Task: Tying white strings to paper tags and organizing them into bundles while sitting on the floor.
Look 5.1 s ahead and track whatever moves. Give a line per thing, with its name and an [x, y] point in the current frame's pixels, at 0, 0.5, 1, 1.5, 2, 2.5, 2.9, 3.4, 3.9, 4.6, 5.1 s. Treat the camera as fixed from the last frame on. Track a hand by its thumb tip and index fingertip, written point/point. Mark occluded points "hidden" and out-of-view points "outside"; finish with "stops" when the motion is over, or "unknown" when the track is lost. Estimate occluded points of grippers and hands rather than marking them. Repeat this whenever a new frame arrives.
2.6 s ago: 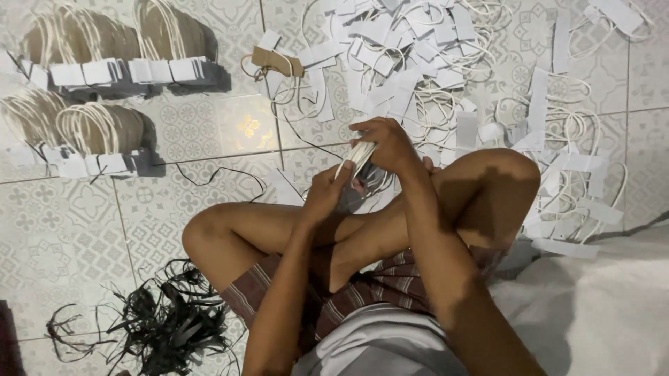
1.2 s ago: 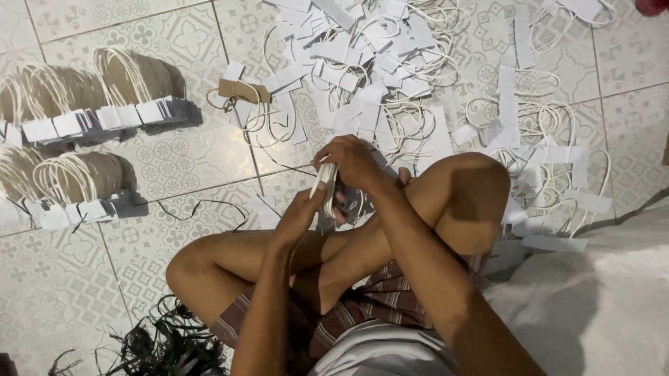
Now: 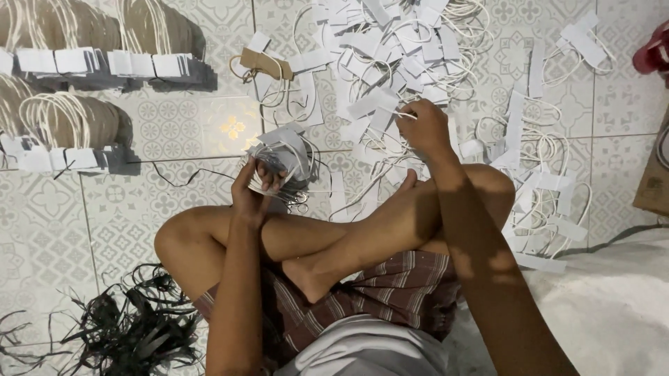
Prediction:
white paper tag with string loop: [374, 101] [382, 87] [435, 64] [429, 63] stops
white paper tag with string loop: hidden hidden [366, 100] [353, 108] [331, 111] [329, 107] [312, 94] [282, 120] [271, 110] [287, 114] hidden
white paper tag with string loop: hidden hidden hidden hidden [361, 101] [357, 97] [347, 88] [315, 115] [356, 76] [318, 114] [320, 126]
left hand: [247, 156]/[258, 173] [249, 157]/[262, 173] [250, 158]/[263, 172] [250, 156]/[263, 171] [252, 157]/[264, 172] [252, 155]/[265, 170] [260, 158]/[275, 159] [301, 165]/[296, 177] [279, 158]/[286, 150] [273, 162]/[285, 151] [301, 171]/[297, 166]
right hand: [399, 121]/[401, 117] [401, 106]/[402, 98] [445, 85]/[462, 76] [386, 142]/[379, 130] [395, 117]/[389, 111] [381, 138]/[372, 129] [370, 122]/[367, 114] [347, 143]/[339, 136] [378, 105]/[376, 99] [310, 150]/[314, 143] [314, 167]/[314, 159]

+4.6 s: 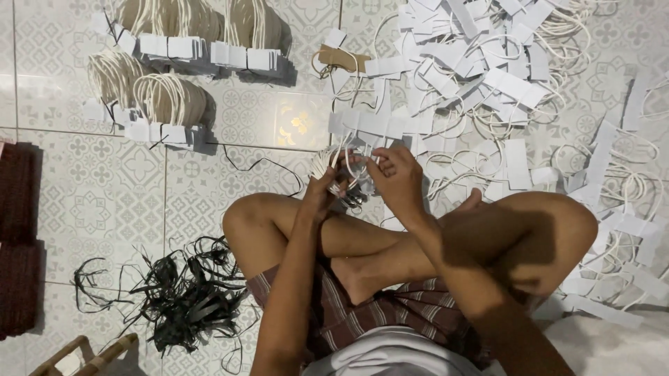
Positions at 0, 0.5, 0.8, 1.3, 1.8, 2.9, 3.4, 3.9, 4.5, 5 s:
bunch of white string handles with paper tags: [341, 167] [346, 166] [348, 166] [344, 164] [345, 167] [354, 181] [323, 155] [324, 155] [352, 186] [355, 190]
white paper tag with string loop: [383, 126] [383, 138] [381, 138] [408, 165] [405, 168] [413, 161] [385, 181] [387, 178] [367, 160] hidden
left hand: [332, 166]/[343, 157] [357, 179]/[354, 173] [358, 185]/[362, 176] [350, 168]/[350, 173] [347, 171]/[348, 174] [365, 188]/[360, 193] [331, 167]/[327, 161] [327, 163]/[330, 164] [344, 177]/[356, 190] [356, 186]/[355, 198]
right hand: [369, 160]/[374, 154] [370, 177]/[371, 168] [474, 184]/[488, 222] [399, 153]/[413, 158] [396, 154]/[411, 164] [407, 137]/[422, 151] [377, 171]/[382, 169] [377, 173]/[380, 170] [373, 170]/[373, 144] [369, 180]/[372, 135]

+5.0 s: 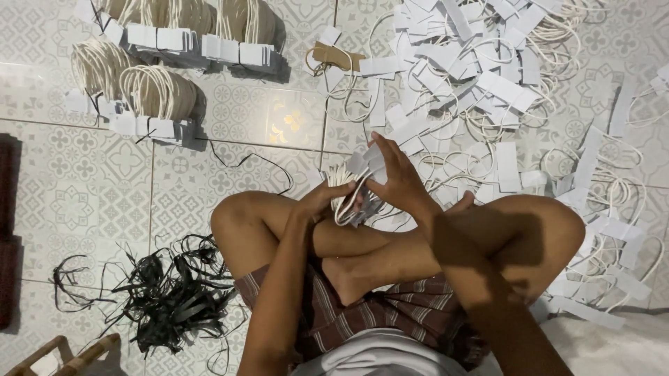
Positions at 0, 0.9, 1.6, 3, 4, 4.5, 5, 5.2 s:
bunch of white string handles with paper tags: [353, 188] [353, 188] [367, 187] [356, 167] [331, 159] [329, 166] [328, 172] [329, 174]
left hand: [354, 184]/[353, 196] [343, 183]/[340, 198] [325, 186]/[321, 203] [334, 173]/[340, 148] [298, 158]/[296, 134] [307, 152]/[300, 133] [306, 154]/[299, 137] [307, 156]/[302, 141]
right hand: [367, 179]/[372, 132] [360, 179]/[374, 139] [387, 165]/[371, 162] [355, 174]/[371, 130] [399, 145]/[402, 137] [433, 162]/[440, 159] [434, 168]/[439, 158] [444, 148]/[441, 143]

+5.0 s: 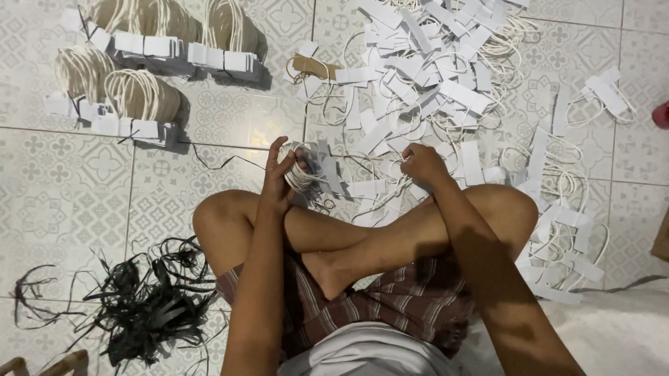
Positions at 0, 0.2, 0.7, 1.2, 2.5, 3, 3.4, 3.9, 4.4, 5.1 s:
bunch of white string handles with paper tags: [310, 170] [312, 171] [319, 175] [318, 171] [311, 166] [312, 161] [313, 161] [326, 159] [333, 168] [348, 195]
white paper tag with string loop: [374, 138] [374, 139] [395, 162] [341, 180] hidden hidden hidden hidden hidden hidden
white paper tag with string loop: hidden hidden hidden hidden [400, 87] [401, 86] [405, 86] [380, 154] [359, 194] hidden
left hand: [290, 152]/[283, 139] [291, 154]/[286, 142] [308, 164]/[296, 137] [323, 171]/[308, 140] [297, 156]/[287, 136] [299, 155]/[290, 134] [299, 153]/[290, 134] [330, 156]/[324, 135] [346, 170]/[336, 150] [331, 199]/[331, 171]
right hand: [403, 167]/[406, 160] [410, 147]/[408, 144] [397, 143]/[399, 133] [321, 161]/[320, 154] [383, 145]/[382, 143] [403, 125]/[409, 121] [409, 113]/[415, 114] [371, 159]/[380, 162] [347, 194]/[352, 182] [364, 202]/[351, 192]

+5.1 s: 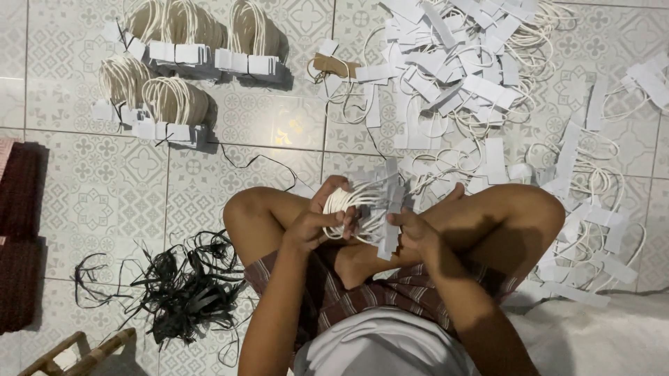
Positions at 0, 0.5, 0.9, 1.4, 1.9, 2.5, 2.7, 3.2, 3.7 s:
bunch of white string handles with paper tags: [364, 207] [365, 177] [372, 178] [370, 178] [369, 185] [379, 177] [376, 180] [371, 172] [365, 167]
left hand: [345, 214]/[345, 185] [345, 177]/[348, 156] [348, 185]/[353, 150] [347, 186]/[357, 151] [352, 171]/[353, 162] [363, 179]/[370, 151] [361, 175]/[368, 156] [356, 172]/[341, 139] [345, 166]/[345, 156]
right hand: [381, 213]/[368, 201] [373, 191]/[373, 172] [376, 190]/[382, 173] [374, 191]/[378, 174] [368, 200]/[367, 176] [385, 180]/[397, 171] [379, 182]/[385, 172] [376, 180]/[388, 170] [366, 184]/[384, 151]

